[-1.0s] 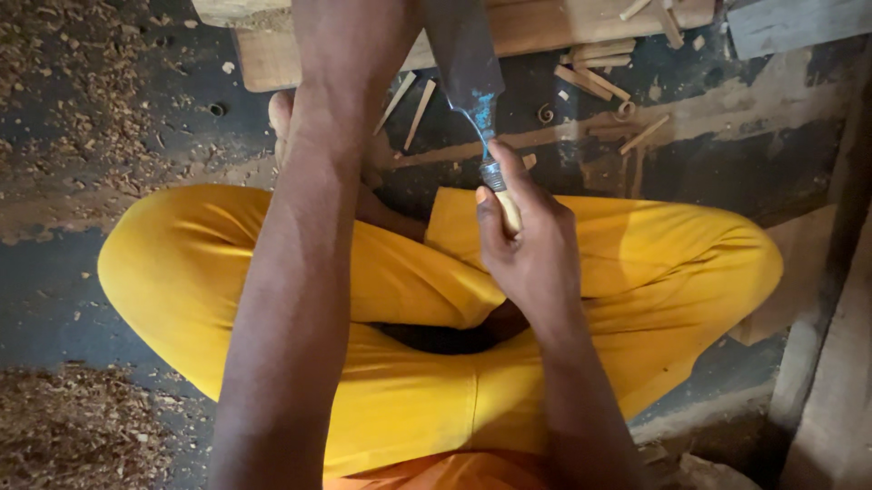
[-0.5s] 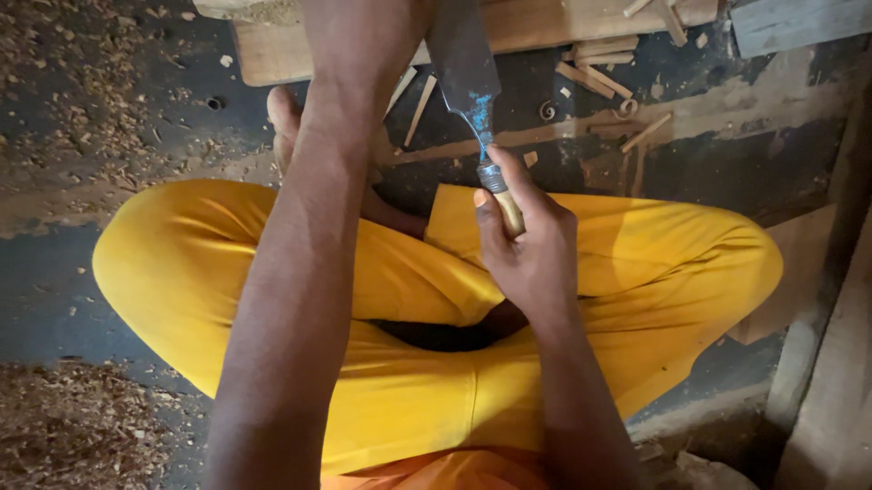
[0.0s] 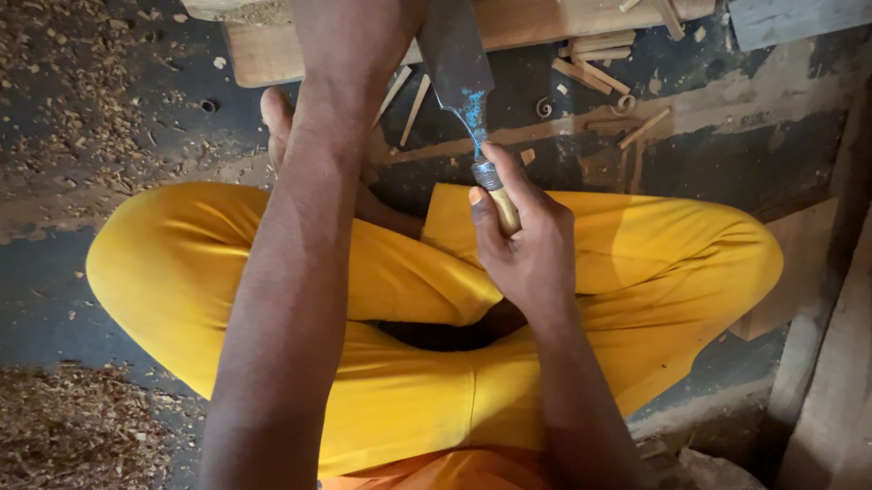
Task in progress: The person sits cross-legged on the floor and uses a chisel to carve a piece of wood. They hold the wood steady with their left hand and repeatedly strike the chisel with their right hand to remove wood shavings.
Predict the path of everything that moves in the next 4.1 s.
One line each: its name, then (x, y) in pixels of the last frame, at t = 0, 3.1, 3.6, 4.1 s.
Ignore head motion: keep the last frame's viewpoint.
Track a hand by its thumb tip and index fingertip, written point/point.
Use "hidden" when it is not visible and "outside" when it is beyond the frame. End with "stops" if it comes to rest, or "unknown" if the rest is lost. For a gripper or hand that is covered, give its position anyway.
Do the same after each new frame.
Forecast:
wide chisel with wooden handle and blue neck: (473, 113) (498, 124) (482, 113) (472, 114)
right hand: (475, 193)/(483, 143) (496, 191)/(513, 151) (487, 182)/(497, 140) (473, 179)/(480, 132)

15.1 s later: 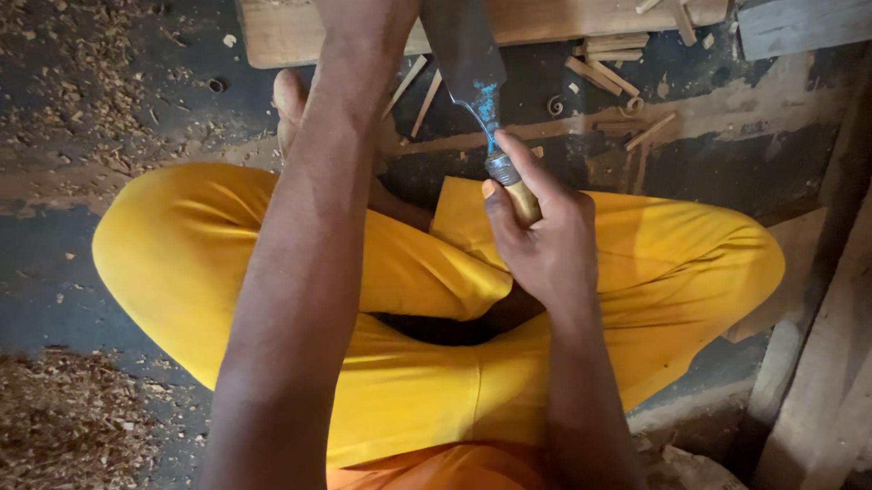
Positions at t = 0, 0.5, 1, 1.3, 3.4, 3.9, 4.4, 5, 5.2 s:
wide chisel with wooden handle and blue neck: (485, 106) (489, 106) (490, 112) (472, 101) (531, 84) stops
right hand: (490, 189)/(501, 134) (492, 186)/(502, 130) (494, 185)/(504, 127) (484, 180)/(498, 136) (548, 129)/(508, 107) (531, 130)/(495, 123) stops

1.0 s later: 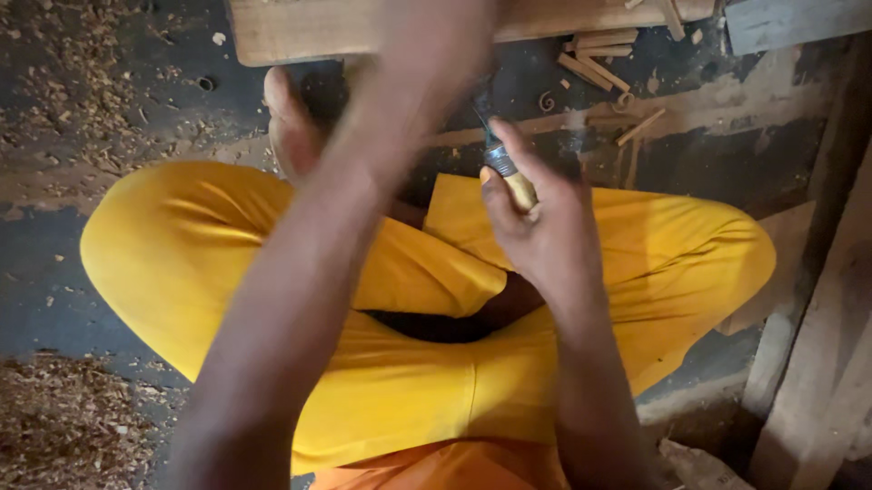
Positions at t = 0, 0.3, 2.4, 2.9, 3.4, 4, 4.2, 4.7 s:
wide chisel with wooden handle and blue neck: (484, 109) (466, 98) (524, 82) stops
left hand: (551, 19)/outside (575, 69)/(601, 52) unknown
right hand: (489, 182)/(498, 124) (478, 177)/(492, 132) (541, 126)/(502, 104) (524, 127)/(489, 121) stops

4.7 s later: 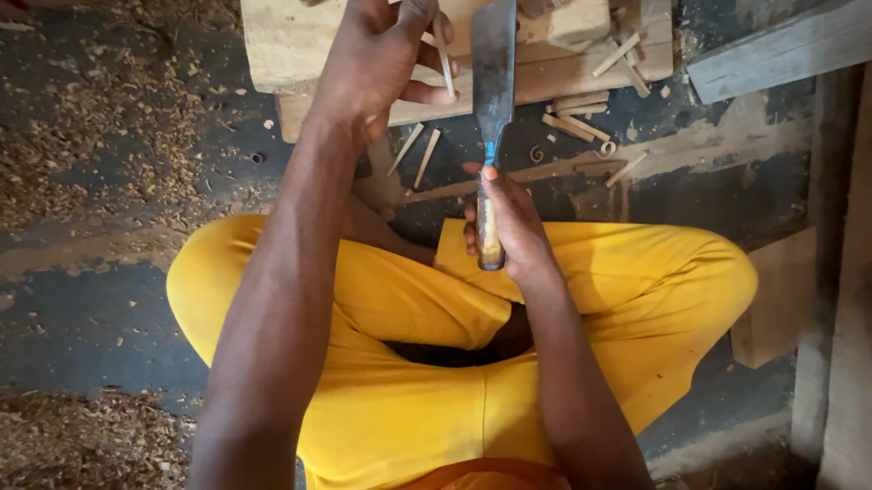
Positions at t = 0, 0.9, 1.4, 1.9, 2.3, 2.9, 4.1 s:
wide chisel with wooden handle and blue neck: (490, 139) (489, 138) (501, 134) (498, 133) (496, 133) (693, 195) (783, 247)
thin wooden peg: (444, 60) (451, 77) hidden hidden hidden hidden (574, 78)
left hand: outside (451, 27)/(456, 34) (437, 153)/(430, 136) (420, 137)/(427, 126) (434, 158)/(431, 129) (453, 152)/(444, 130) (565, 99)/(574, 40)
right hand: (490, 169)/(467, 171) (488, 168)/(466, 168) (507, 166)/(491, 163) (500, 169)/(483, 165) (499, 168)/(482, 162) (699, 241)/(668, 223) (757, 273)/(739, 263)

